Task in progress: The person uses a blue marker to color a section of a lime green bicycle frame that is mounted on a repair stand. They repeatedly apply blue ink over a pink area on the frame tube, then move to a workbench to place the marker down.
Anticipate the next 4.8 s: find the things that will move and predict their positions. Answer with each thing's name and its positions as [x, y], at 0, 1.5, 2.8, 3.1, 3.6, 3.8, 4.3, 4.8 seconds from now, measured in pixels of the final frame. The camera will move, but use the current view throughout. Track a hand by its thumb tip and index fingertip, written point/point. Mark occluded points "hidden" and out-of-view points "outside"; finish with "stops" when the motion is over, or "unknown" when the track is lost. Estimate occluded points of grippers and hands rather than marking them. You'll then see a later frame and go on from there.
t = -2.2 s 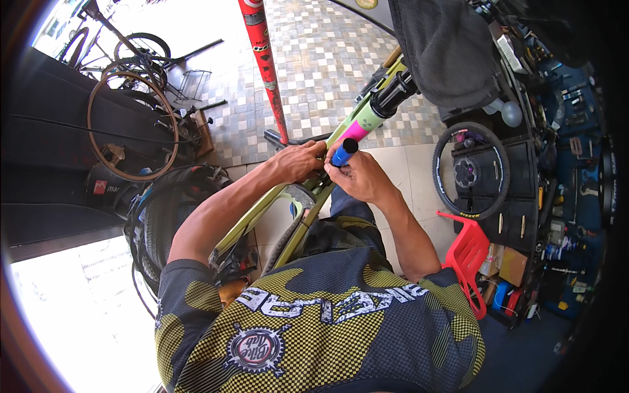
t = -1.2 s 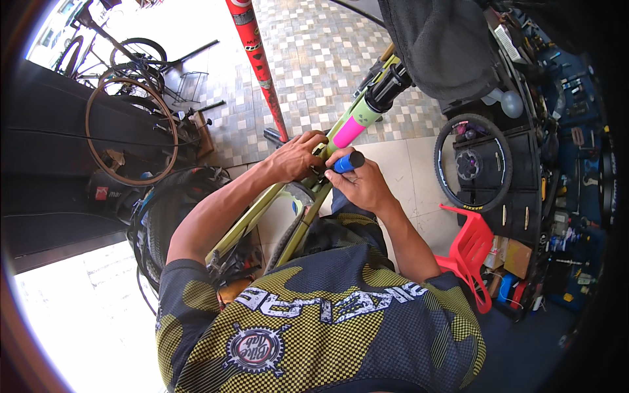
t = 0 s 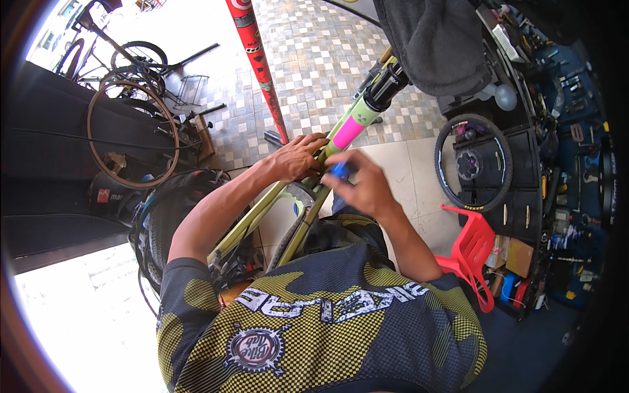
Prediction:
blue-handled torque wrench: [335, 172] [328, 191] [358, 154] [336, 187] [329, 197] [363, 149] stops
right hand: [328, 180]/[332, 161] [323, 191]/[326, 174] [347, 161]/[354, 148] [329, 193]/[332, 180] [325, 203]/[324, 188] [360, 149]/[366, 140] [360, 145]/[365, 135] [356, 144]/[361, 135]

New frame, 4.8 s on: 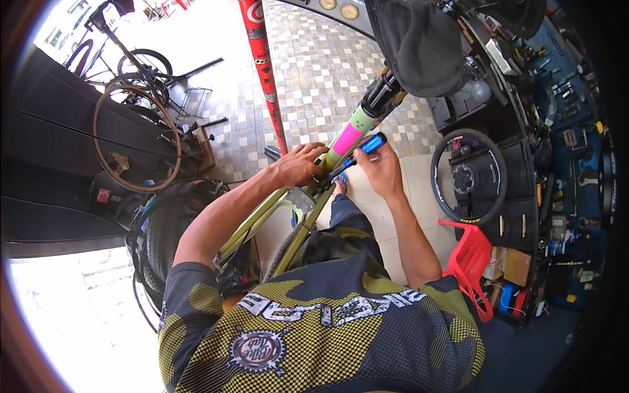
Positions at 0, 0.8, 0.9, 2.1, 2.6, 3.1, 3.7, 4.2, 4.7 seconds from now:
blue-handled torque wrench: [358, 155] [352, 164] [357, 156] [343, 176] [360, 154] [350, 168] [354, 164] [342, 174] [344, 171]
right hand: [353, 152]/[358, 143] [344, 171]/[346, 163] [354, 153]/[357, 148] [336, 181]/[337, 172] [360, 148]/[363, 143] [344, 172]/[349, 162] [350, 168]/[355, 160] [335, 181]/[339, 171] [336, 176]/[339, 165]

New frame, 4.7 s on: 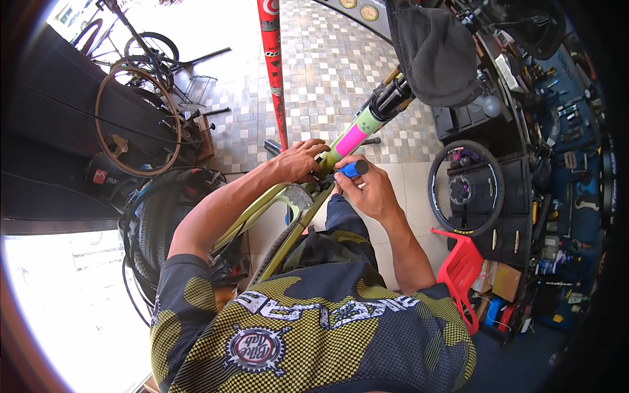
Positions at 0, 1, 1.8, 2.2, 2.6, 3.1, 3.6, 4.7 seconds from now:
blue-handled torque wrench: [345, 172] [331, 199] [322, 203] [315, 207] [321, 205] [341, 176] [357, 161] [337, 189]
right hand: [337, 176]/[341, 166] [325, 209]/[323, 194] [317, 208]/[320, 194] [317, 205]/[321, 191] [317, 208]/[318, 197] [334, 182]/[340, 167] [359, 158]/[364, 149] [329, 196]/[334, 184]

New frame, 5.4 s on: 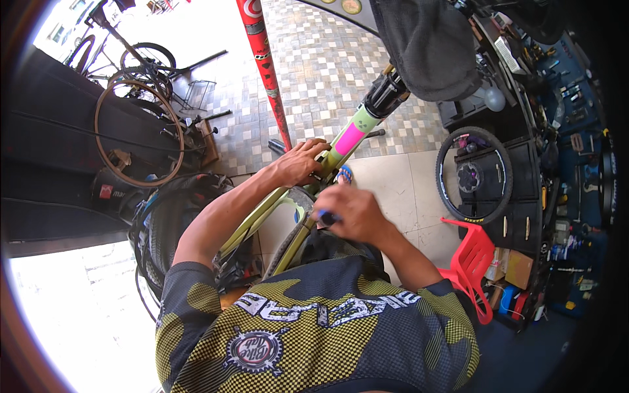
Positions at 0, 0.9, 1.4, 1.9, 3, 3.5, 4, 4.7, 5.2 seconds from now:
blue-handled torque wrench: [324, 210] [364, 148] [358, 160] [323, 214] [331, 158] [371, 162] [336, 145] [342, 170] [354, 173]
left hand: [312, 181]/[322, 175] [312, 181]/[322, 174] [314, 181]/[323, 174] [312, 179]/[322, 173] [319, 178]/[327, 162] [328, 176]/[341, 164] [320, 169]/[321, 154] [314, 175]/[318, 168] [317, 175]/[321, 169]
right hand: [320, 213]/[321, 201] [370, 133]/[373, 132] [356, 162]/[361, 153] [323, 214]/[324, 204] [312, 161]/[325, 158] [351, 172]/[358, 171] [331, 152]/[335, 132] [351, 181]/[346, 166] [371, 189]/[367, 173]

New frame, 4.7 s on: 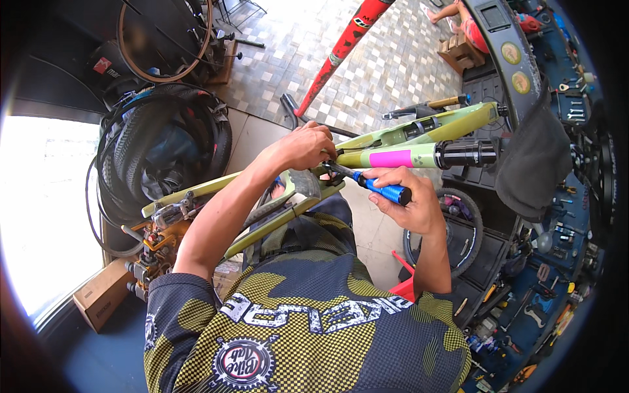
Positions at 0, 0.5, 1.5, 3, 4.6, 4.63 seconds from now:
blue-handled torque wrench: [369, 184] [374, 190] [359, 179] [377, 174] [372, 187] [369, 190]
left hand: [325, 161]/[331, 156] [328, 163]/[333, 159] [323, 167]/[329, 165] [320, 165]/[329, 163] [321, 174]/[331, 167] [320, 175]/[331, 168]
right hand: [371, 199]/[377, 183] [380, 213]/[388, 199] [348, 202]/[353, 174] [383, 180]/[409, 159] [383, 209]/[403, 194] [380, 212]/[401, 197]

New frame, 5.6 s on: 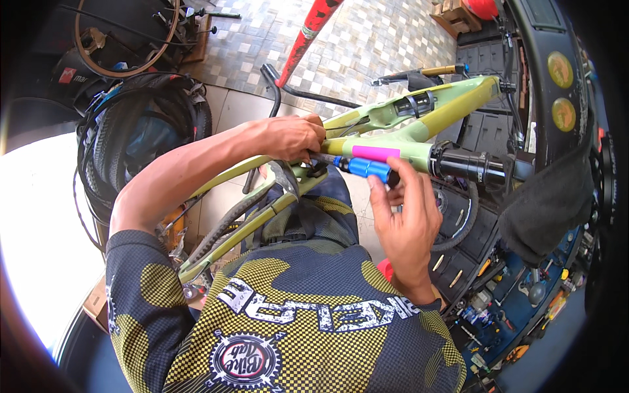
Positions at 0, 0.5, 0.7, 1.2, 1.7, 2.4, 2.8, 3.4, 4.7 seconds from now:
blue-handled torque wrench: [354, 166] [373, 174] [375, 174] [339, 190] [293, 214] [302, 206] [352, 172] [346, 170] [328, 166]
left hand: [305, 162]/[315, 155] [314, 171]/[313, 159] [317, 175]/[312, 162] [306, 166]/[315, 160] [297, 164]/[313, 163] [294, 167]/[308, 159] [298, 160]/[317, 148] [300, 158]/[311, 144] [310, 156]/[326, 141]
right hand: [372, 184]/[391, 164] [404, 181]/[411, 174] [406, 176]/[409, 174] [340, 226]/[360, 198] [258, 220]/[278, 216] [267, 220]/[292, 217] [351, 158]/[361, 149] [350, 165]/[359, 155] [317, 166]/[337, 169]

